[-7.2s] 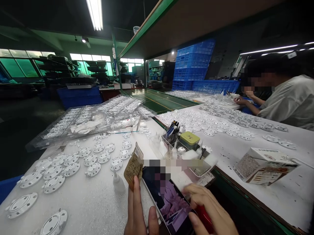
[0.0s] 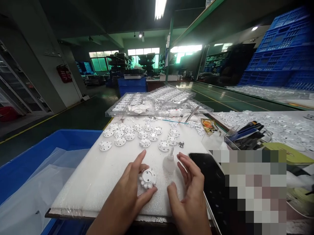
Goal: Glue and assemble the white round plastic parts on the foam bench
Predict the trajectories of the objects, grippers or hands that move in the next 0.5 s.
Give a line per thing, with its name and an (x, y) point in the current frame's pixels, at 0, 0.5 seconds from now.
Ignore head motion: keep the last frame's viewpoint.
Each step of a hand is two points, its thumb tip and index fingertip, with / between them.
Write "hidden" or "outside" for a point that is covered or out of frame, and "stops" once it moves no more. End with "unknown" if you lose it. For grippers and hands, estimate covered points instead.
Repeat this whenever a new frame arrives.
right hand: (173, 180)/(183, 160) (182, 181)/(189, 164)

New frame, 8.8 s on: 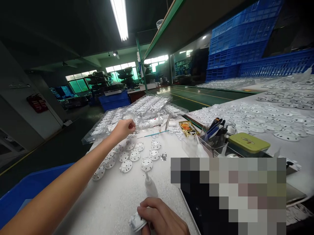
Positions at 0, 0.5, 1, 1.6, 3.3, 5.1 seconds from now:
white round toothed plastic part: hidden (138, 219) (137, 217) (138, 217) (150, 211) hidden
small white plastic piece: (135, 126) (128, 148) (132, 177) (133, 179) stops
left hand: (137, 128)/(135, 129) (129, 150)/(129, 147) (130, 179)/(132, 179) (126, 178)/(135, 176) (145, 222)/(145, 204) (177, 139)/(178, 136)

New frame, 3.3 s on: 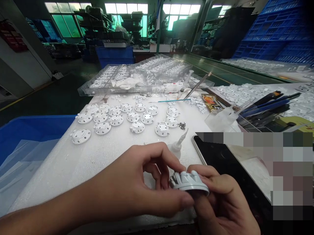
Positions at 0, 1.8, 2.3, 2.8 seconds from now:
white round toothed plastic part: (189, 183) hidden hidden (162, 180)
small white plastic piece: hidden hidden (205, 108) (192, 92)
left hand: (187, 196)/(182, 175) (205, 111)/(206, 108) (210, 111)/(208, 109) (195, 93)/(189, 94)

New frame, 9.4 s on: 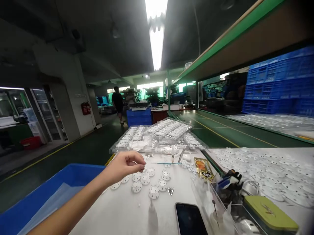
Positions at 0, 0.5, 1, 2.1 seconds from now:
small white plastic piece: (145, 164) hidden hidden outside
left hand: (144, 165)/(145, 166) (134, 225)/(133, 225) outside outside/(137, 233)

